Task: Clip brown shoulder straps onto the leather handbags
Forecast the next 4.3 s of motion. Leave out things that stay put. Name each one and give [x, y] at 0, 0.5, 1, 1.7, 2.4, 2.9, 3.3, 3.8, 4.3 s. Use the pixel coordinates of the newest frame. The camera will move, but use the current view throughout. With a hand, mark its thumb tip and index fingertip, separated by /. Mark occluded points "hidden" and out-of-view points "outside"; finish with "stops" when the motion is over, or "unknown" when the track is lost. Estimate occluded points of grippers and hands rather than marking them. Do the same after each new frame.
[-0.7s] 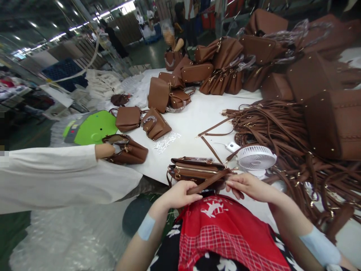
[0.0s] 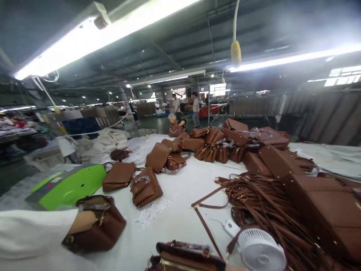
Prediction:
brown leather handbag: [189, 259] [187, 268] outside outside outside outside outside outside outside
brown shoulder strap: hidden hidden outside [234, 270] outside outside outside outside outside

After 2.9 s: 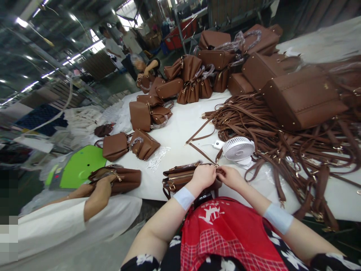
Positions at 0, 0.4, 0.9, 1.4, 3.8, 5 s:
brown shoulder strap: [218, 172] [218, 173] [213, 173] [207, 173] hidden hidden
left hand: [215, 170]/[212, 171] [215, 171]/[214, 171] [217, 176]/[217, 178] [194, 189]/[193, 179] unknown
right hand: [219, 174]/[217, 172] [220, 174]/[216, 171] [221, 174]/[219, 174] [221, 169]/[222, 170] [273, 154]/[271, 158] [243, 197]/[239, 198]

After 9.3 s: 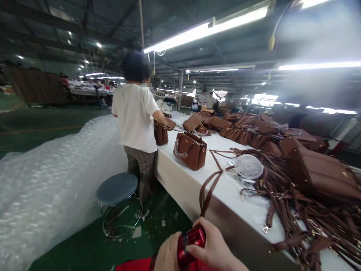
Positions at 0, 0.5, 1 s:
red thermos bottle: [184, 251] [196, 257] [191, 252]
red thermos cap: [197, 237] [212, 240] [207, 234]
left hand: [182, 254]/[180, 234] [198, 263]/[195, 245] [190, 257]/[190, 237]
right hand: [193, 249]/[195, 233] [208, 267]/[201, 231] [203, 250]/[205, 230]

